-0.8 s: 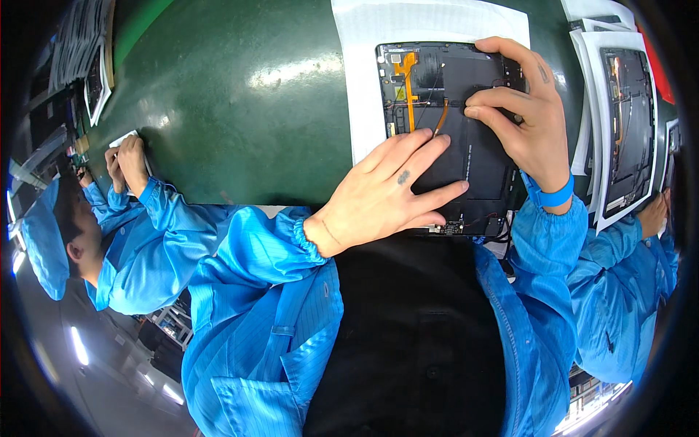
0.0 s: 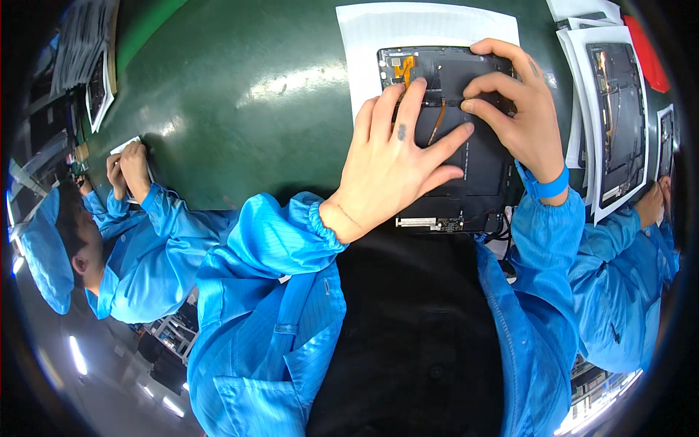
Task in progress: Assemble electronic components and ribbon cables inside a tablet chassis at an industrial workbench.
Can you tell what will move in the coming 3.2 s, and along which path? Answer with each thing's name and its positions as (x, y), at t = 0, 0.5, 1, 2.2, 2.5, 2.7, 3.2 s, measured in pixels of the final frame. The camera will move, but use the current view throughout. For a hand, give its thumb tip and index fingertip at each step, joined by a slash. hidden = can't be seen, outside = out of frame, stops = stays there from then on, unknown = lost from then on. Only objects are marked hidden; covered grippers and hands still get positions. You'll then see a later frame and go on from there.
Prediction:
black tablet chassis with white backing sheet: (448, 137) (452, 134) (433, 141) (260, 91) stops
black tablet chassis with white backing sheet: (618, 118) (618, 118) (618, 118) (500, 97) (462, 140) (454, 144) (454, 144)
left hand: (451, 171)/(467, 133) (374, 49)/(344, 21) (389, 101)/(376, 60) (473, 149)/(480, 126) (432, 186)/(440, 163) (403, 186)/(396, 192) (433, 174)/(448, 174)
right hand: (475, 101)/(475, 87) (512, 70)/(511, 55) (509, 116)/(523, 103) (452, 228)/(460, 213) (492, 133)/(492, 117) (466, 106)/(465, 92) (464, 122)/(466, 117)

